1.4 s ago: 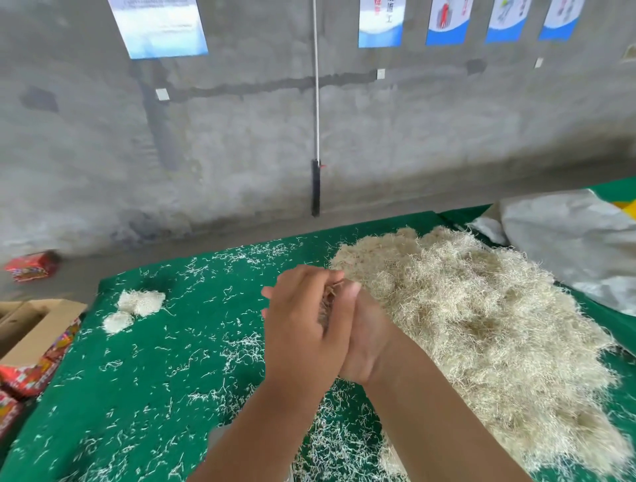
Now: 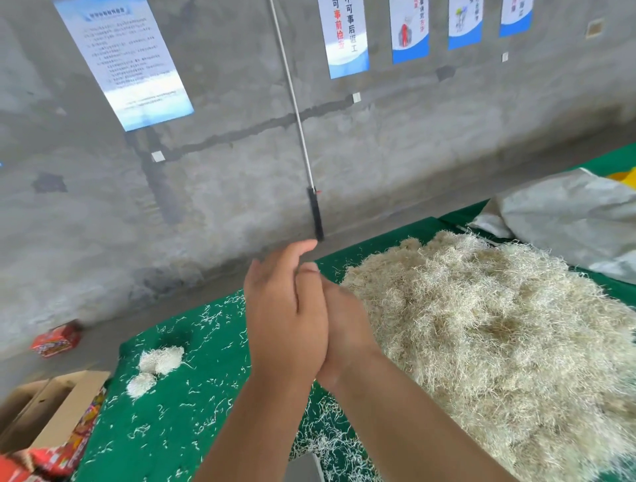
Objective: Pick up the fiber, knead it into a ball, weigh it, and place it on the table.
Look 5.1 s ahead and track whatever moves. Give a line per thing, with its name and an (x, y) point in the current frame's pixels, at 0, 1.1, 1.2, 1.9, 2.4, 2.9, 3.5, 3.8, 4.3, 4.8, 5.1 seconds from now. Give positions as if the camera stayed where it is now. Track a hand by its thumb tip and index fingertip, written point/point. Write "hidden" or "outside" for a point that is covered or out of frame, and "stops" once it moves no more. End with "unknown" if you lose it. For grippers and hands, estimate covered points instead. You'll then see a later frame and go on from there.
white fiber ball: hidden (286, 397) (276, 432) outside stops
left hand: (300, 268)/(319, 242) (288, 429)/(271, 391) (274, 463)/(258, 428) outside outside outside outside outside outside outside outside
right hand: (307, 280)/(291, 278) (297, 400)/(299, 399) (327, 434)/(329, 428) outside outside outside outside outside outside outside outside

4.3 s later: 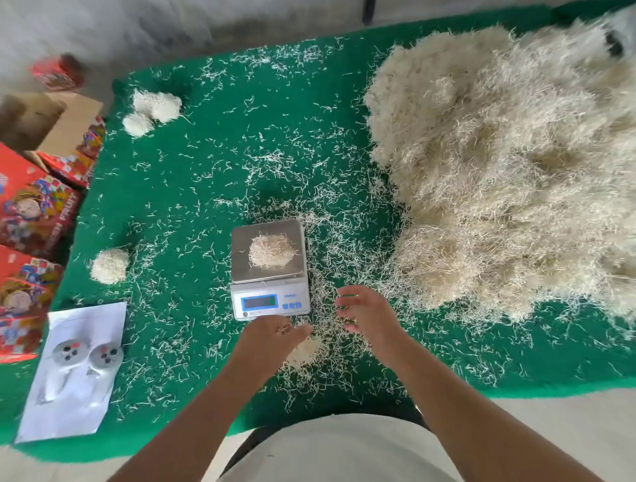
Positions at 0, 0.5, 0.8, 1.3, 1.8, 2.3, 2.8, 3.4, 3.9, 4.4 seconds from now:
small fiber tuft: (303, 351) (234, 333) (204, 262) (243, 234) (236, 245) (236, 245) (236, 245) (236, 245) (236, 245) hidden
left hand: (307, 322)/(291, 344) (247, 300)/(243, 313) (193, 248)/(201, 248) (247, 236)/(235, 225) (194, 270)/(204, 263) (258, 375)/(249, 322) (239, 359)/(238, 355) (272, 346)/(263, 361) (233, 284)/(234, 291) (217, 239)/(216, 237)
right hand: (344, 313)/(336, 292) (341, 324)/(327, 318) (396, 317)/(400, 330) (416, 347)/(421, 363) (373, 313)/(376, 326) (260, 361)/(263, 336) (267, 348)/(264, 348) (299, 334)/(297, 330) (409, 316)/(428, 300) (405, 312)/(427, 295)

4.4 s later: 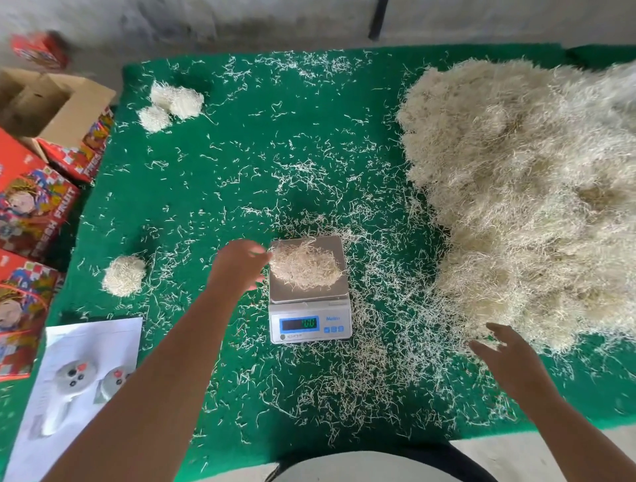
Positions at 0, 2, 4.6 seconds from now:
white fiber ball: (307, 265) (364, 280) (289, 334)
left hand: (267, 255)/(262, 252) (376, 295)/(375, 293) (235, 352)/(243, 347)
right hand: (468, 344)/(486, 326) (377, 235)/(374, 267) (281, 336)/(294, 324)

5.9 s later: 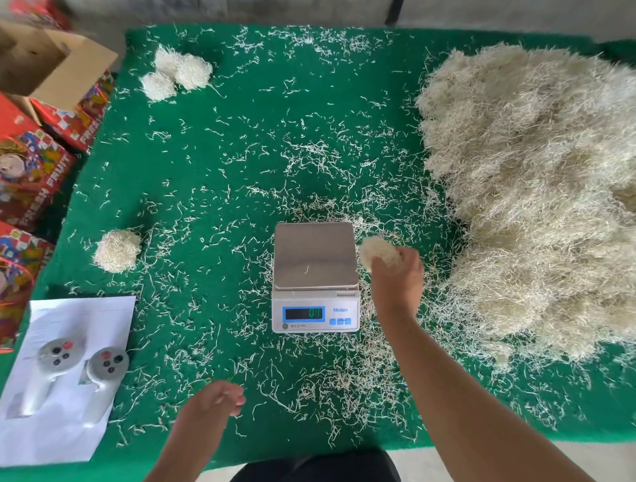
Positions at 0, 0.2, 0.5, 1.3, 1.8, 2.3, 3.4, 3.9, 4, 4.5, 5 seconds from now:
white fiber ball: (379, 254) (348, 275) (287, 284) (241, 344) (258, 362) (230, 364) (322, 250) (322, 250) (322, 250) (315, 234) hidden
left hand: (235, 396)/(244, 397) (233, 407)/(243, 406) (223, 427)/(232, 424) (231, 323)/(233, 300) (227, 316)/(241, 298) (205, 332)/(228, 331) (200, 394)/(211, 393) (222, 383)/(230, 383) (225, 365)/(235, 362) (247, 232)/(237, 213) unknown
right hand: (381, 262)/(396, 252) (344, 284)/(364, 271) (286, 294)/(298, 273) (241, 337)/(239, 333) (266, 314)/(218, 341) (220, 323)/(216, 348) (356, 245)/(358, 226) (337, 246)/(345, 221) (327, 250)/(339, 219) (314, 244)/(318, 214) unknown

